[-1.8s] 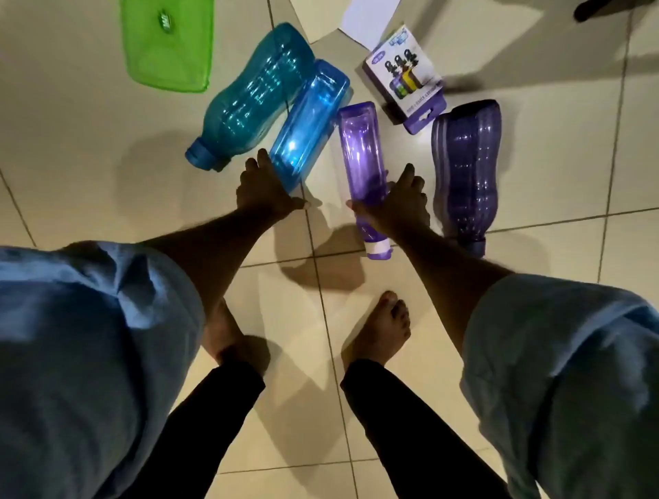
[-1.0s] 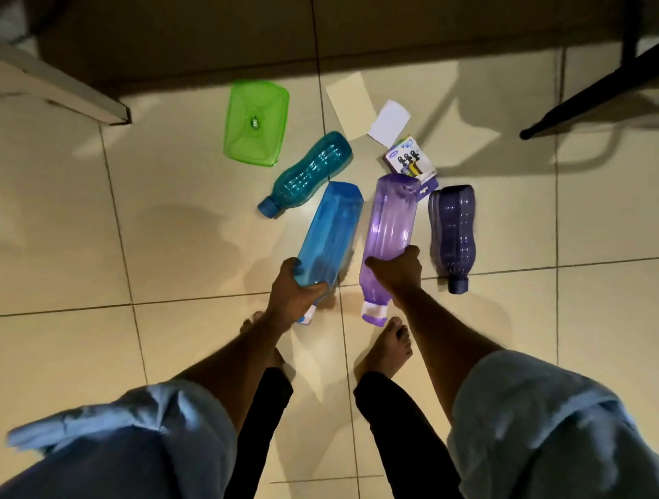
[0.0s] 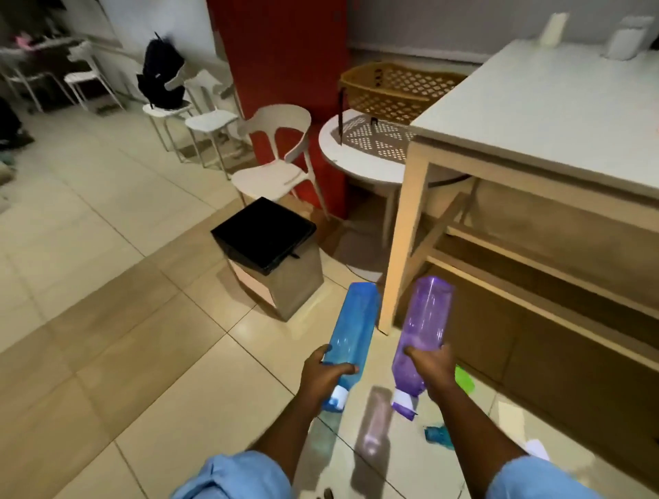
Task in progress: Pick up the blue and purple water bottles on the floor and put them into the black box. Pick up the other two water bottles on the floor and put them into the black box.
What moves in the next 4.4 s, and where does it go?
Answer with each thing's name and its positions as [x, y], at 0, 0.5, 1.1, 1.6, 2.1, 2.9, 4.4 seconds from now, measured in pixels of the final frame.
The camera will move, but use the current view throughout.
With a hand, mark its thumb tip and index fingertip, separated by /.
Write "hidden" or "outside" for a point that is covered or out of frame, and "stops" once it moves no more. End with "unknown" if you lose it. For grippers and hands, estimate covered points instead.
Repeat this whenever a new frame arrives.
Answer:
blue square water bottle with white cap: [352, 339] [255, 254] [228, 187] [232, 183] [232, 199] [232, 199] hidden
light purple square water bottle: [422, 339] [323, 246] [270, 180] [260, 168] [236, 197] hidden hidden
left hand: [360, 371]/[337, 349] [260, 268]/[246, 263] [236, 193]/[219, 191] [237, 186]/[226, 188] [227, 184]/[211, 183] [265, 185]/[259, 182] [450, 441]/[449, 413]
right hand: [402, 348]/[426, 348] [304, 254]/[328, 248] [258, 184]/[277, 180] [246, 174]/[268, 171] [250, 182]/[274, 179] [275, 189]/[307, 188] [441, 479]/outside

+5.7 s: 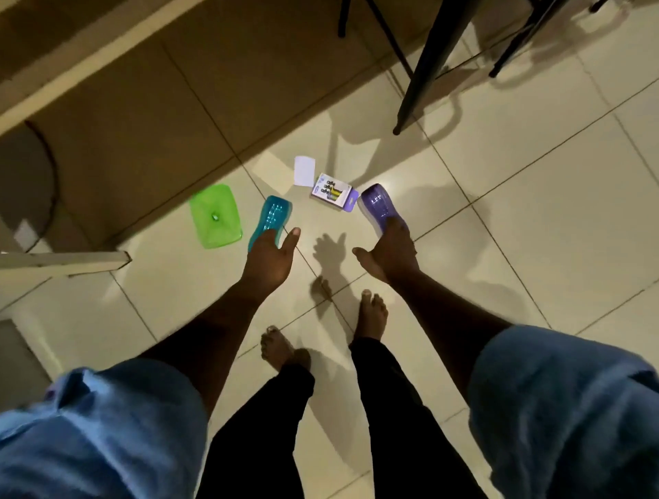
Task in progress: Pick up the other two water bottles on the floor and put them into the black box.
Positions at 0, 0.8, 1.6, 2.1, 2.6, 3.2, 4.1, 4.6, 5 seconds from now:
teal curvy water bottle: [270, 225] [263, 222] [284, 258] [216, 297] [124, 431] outside outside outside outside
dark purple curvy water bottle: [384, 214] [390, 221] [378, 229] [340, 211] [253, 263] outside outside outside outside
left hand: [299, 231]/[282, 240] [280, 242]/[256, 223] [296, 254]/[277, 247] [199, 329]/[190, 306] outside unknown
right hand: [354, 249]/[386, 224] [372, 233]/[397, 212] [355, 235]/[376, 214] [301, 265]/[337, 223] outside outside outside outside outside

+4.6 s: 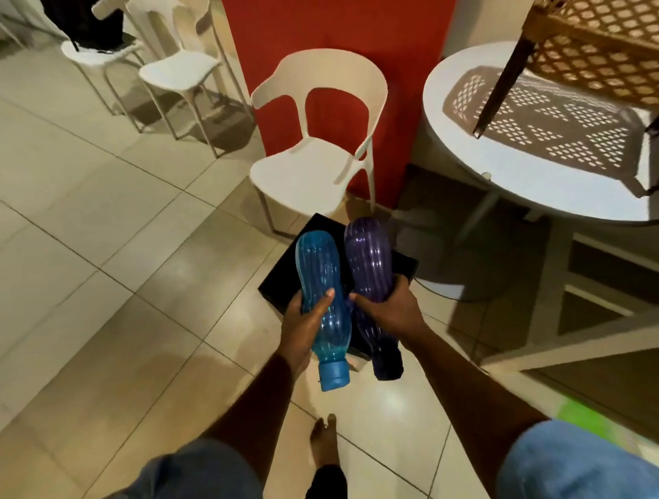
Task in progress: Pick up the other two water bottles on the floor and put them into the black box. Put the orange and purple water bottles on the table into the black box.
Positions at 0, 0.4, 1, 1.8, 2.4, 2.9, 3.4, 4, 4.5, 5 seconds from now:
dark purple curvy water bottle: [374, 291] [352, 292] [352, 292] [352, 292] hidden hidden hidden hidden hidden hidden
left hand: [336, 291]/[326, 281] [300, 266]/[285, 259] [321, 272]/[309, 265] [520, 336]/[490, 332] outside outside outside unknown
right hand: [349, 295]/[380, 275] [348, 267]/[381, 250] [361, 278]/[386, 265] [584, 394]/[645, 379] outside outside outside unknown

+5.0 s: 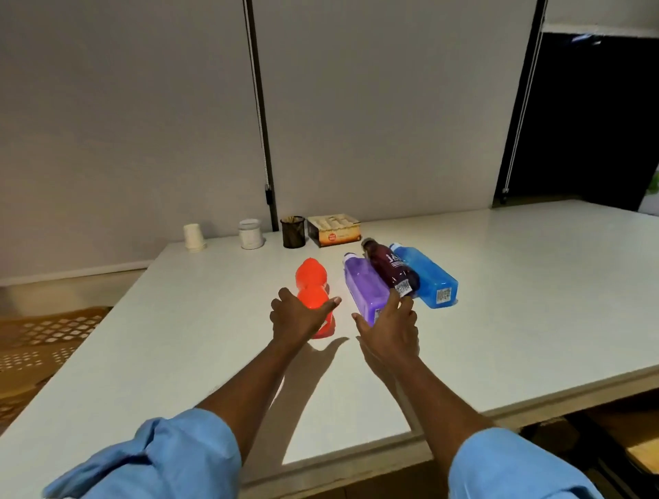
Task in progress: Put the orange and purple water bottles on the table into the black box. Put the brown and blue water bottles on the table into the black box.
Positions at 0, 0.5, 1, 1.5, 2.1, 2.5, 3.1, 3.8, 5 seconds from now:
orange water bottle: [313, 291] [310, 284] [244, 285] outside hidden hidden hidden hidden hidden
purple square water bottle with QR sticker: [366, 287] [365, 281] [299, 273] [59, 380] outside outside outside outside hidden
left hand: [337, 297]/[287, 289] [336, 301]/[299, 291] [261, 297]/[218, 297] outside unknown
right hand: [354, 311]/[394, 290] [355, 307]/[386, 284] [282, 300]/[320, 279] [24, 436]/[116, 367] unknown

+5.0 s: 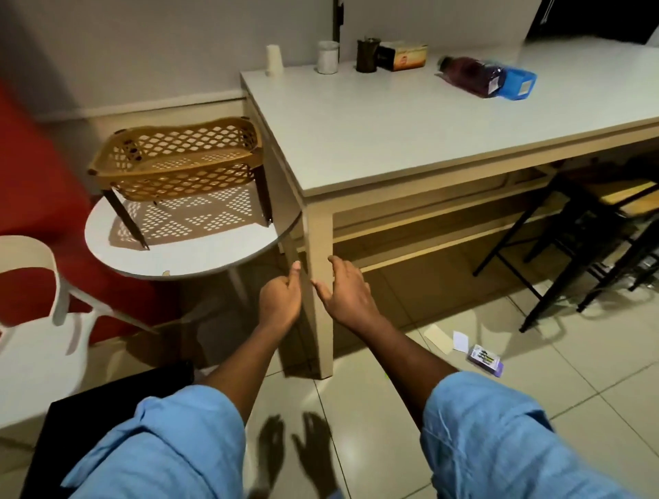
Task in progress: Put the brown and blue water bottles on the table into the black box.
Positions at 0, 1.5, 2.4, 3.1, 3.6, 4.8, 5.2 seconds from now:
brown water bottle with white lettering: [472, 76] [472, 76] [469, 77] [449, 83] [390, 89] [81, 416] [62, 449]
blue square water bottle with QR sticker: [512, 81] [512, 81] [508, 69] [507, 53] [478, 47] [151, 330] [87, 353]
left hand: [306, 265]/[310, 295] [548, 75]/[524, 92] [511, 60]/[479, 75] [493, 60]/[476, 79] [458, 74]/[435, 90] [173, 410]/[159, 410] [104, 407]/[93, 423]
right hand: [321, 279]/[337, 254] [553, 101]/[573, 90] [511, 82]/[524, 68] [513, 65]/[525, 51] [480, 72]/[491, 52] [188, 352]/[187, 307] [117, 365]/[114, 335]

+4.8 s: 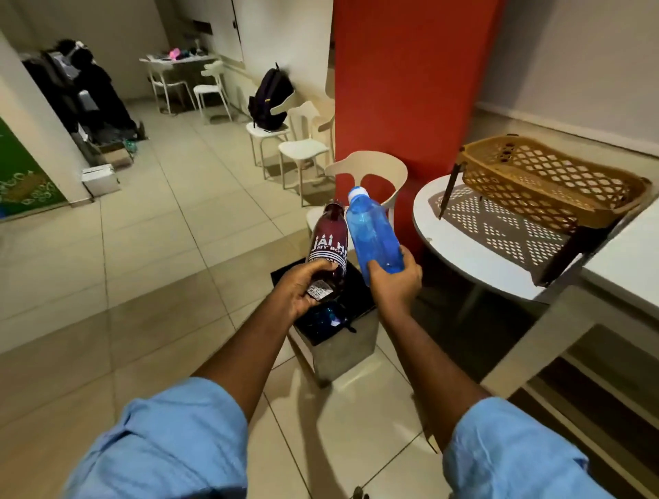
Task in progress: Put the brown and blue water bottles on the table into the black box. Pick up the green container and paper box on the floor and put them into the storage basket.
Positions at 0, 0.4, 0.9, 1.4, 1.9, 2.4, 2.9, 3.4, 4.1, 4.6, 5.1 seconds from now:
brown water bottle with white lettering: [327, 250] [313, 258] [313, 281] [312, 291] [312, 300] [311, 308] [311, 308] [311, 308] hidden hidden hidden
blue square water bottle with QR sticker: [374, 236] [354, 225] [334, 242] [325, 275] [325, 275] hidden hidden hidden hidden hidden hidden
left hand: [338, 269]/[336, 265] [331, 248]/[324, 251] [318, 232]/[312, 237] [316, 234]/[307, 234] [337, 238]/[331, 241] [368, 273]/[359, 276] [409, 370]/[402, 364] outside outside outside outside
right hand: [370, 259]/[398, 244] [353, 240]/[368, 229] [330, 238]/[340, 238] [330, 244]/[346, 241] [337, 246]/[358, 247] [362, 276]/[390, 283] [399, 382]/[434, 402] outside outside outside outside

